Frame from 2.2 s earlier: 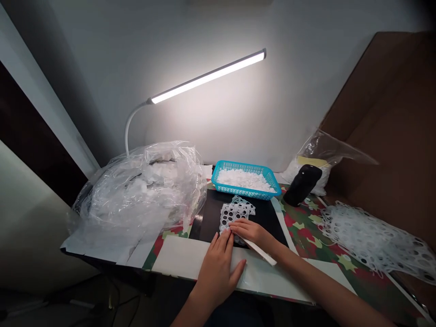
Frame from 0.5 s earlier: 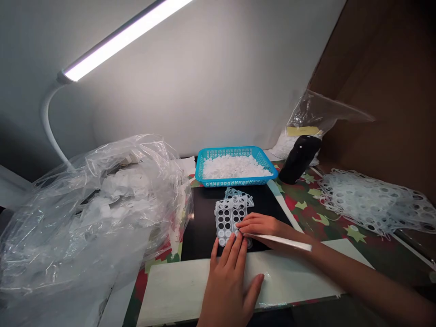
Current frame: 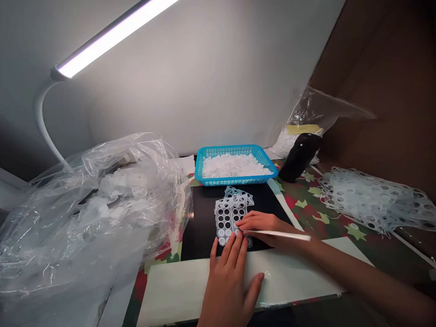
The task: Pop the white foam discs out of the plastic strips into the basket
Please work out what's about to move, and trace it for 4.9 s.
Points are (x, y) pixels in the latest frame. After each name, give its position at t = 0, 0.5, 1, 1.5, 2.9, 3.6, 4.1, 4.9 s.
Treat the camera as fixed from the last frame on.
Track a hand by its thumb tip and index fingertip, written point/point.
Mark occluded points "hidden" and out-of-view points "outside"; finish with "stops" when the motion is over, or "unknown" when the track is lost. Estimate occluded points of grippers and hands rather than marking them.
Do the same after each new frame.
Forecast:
white craft knife: (277, 233) (281, 233) (290, 234) (287, 240) (269, 185) (258, 233) (260, 230) (269, 239)
left hand: (261, 273)/(251, 239) (260, 271)/(251, 240) (262, 270)/(252, 239) (265, 270)/(255, 239) (249, 271)/(240, 242) stops
right hand: (248, 234)/(239, 234) (251, 215)/(240, 211) (258, 222)/(248, 219) (254, 236)/(246, 233) (241, 188)/(238, 190) (232, 237)/(224, 241) (231, 223)/(220, 221) (238, 232)/(229, 231)

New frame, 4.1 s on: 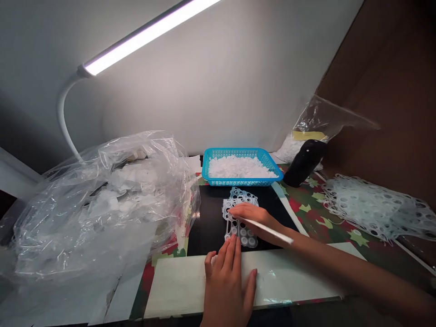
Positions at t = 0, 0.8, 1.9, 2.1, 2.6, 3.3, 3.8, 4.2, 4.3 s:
white craft knife: (266, 229) (276, 238) (286, 221) (292, 236) (291, 245) (288, 231) (296, 250) stops
left hand: (253, 266)/(244, 241) (254, 266)/(244, 241) (254, 265)/(244, 243) (256, 267)/(247, 241) (257, 268)/(249, 242) (252, 265)/(249, 242) (273, 280)/(261, 245) (277, 279)/(262, 247) (277, 278)/(262, 247)
right hand: (239, 221)/(228, 219) (245, 231)/(236, 229) (254, 209)/(244, 206) (256, 224)/(248, 222) (254, 243)/(247, 239) (260, 212)/(251, 211) (261, 240)/(252, 238) stops

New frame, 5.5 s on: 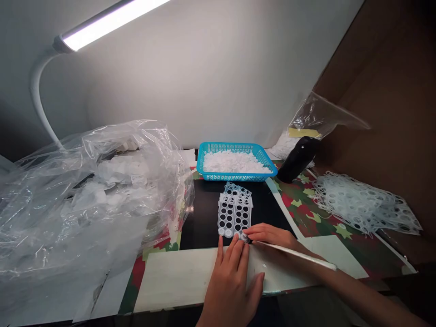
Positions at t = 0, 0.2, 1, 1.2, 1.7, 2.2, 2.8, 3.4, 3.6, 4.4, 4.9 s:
white craft knife: (294, 253) (296, 254) (291, 277) (286, 257) (294, 234) (283, 243) (280, 239) (280, 240) (280, 240) (276, 228) (299, 198)
left hand: (264, 271)/(254, 245) (263, 275)/(256, 248) (262, 275)/(256, 249) (263, 277)/(256, 250) (260, 278)/(254, 251) (258, 277)/(251, 249) (259, 277)/(250, 249) (258, 276)/(251, 247) (257, 275)/(250, 248) (263, 283)/(248, 250) (263, 283)/(249, 250)
right hand: (258, 245)/(248, 242) (259, 248)/(248, 245) (256, 250)/(242, 242) (253, 233)/(241, 227) (256, 223)/(245, 221) (250, 241)/(240, 238) (250, 239)/(240, 238) (251, 243)/(242, 243) (250, 242)/(242, 242) (249, 224)/(237, 224) (261, 195)/(253, 193)

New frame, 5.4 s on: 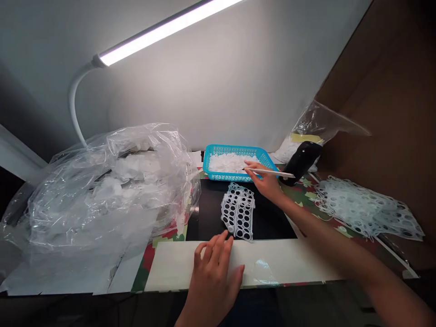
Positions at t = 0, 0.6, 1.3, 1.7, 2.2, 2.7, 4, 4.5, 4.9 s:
white craft knife: (270, 173) (267, 211) (262, 225) (272, 261) (271, 229) (271, 163) outside outside (356, 179)
perforated white plastic sheet: (238, 212) (237, 212) (236, 210) (236, 209) (236, 209) (236, 211) (424, 142) (390, 205) hidden
left hand: (239, 263)/(235, 240) (219, 237)/(217, 223) (234, 257)/(235, 241) (235, 258)/(234, 242) stops
right hand: (246, 172)/(244, 175) (246, 222)/(239, 222) (239, 234)/(232, 237) (240, 244)/(230, 244) (241, 219)/(229, 217) (248, 162)/(245, 165) outside (414, 169)/(409, 177) unknown

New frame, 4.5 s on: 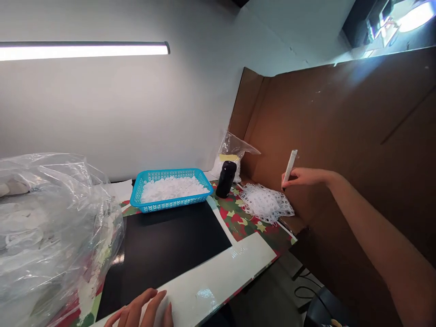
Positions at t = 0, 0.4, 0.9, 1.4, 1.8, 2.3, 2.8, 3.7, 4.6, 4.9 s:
white craft knife: (290, 168) (253, 189) (198, 219) (202, 218) (202, 217) (201, 217) (202, 218) (202, 217) (204, 216) (208, 212)
long plastic strip with white foam discs: hidden hidden hidden hidden outside outside (71, 177) (141, 212) (173, 253) (166, 262)

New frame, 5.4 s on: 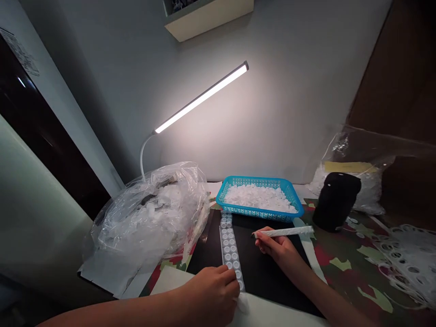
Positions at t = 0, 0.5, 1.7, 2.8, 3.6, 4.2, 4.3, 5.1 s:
white craft knife: (284, 233) (284, 235) (261, 242) (259, 241) (256, 235) stops
long plastic strip with white foam discs: (231, 257) (233, 278) (228, 242) stops
left hand: (235, 315)/(237, 305) outside (243, 289)/(262, 268) (243, 299)/(262, 266) stops
right hand: (259, 233)/(256, 240) (255, 236)/(253, 242) (237, 237)/(231, 240) (236, 235)/(229, 238) stops

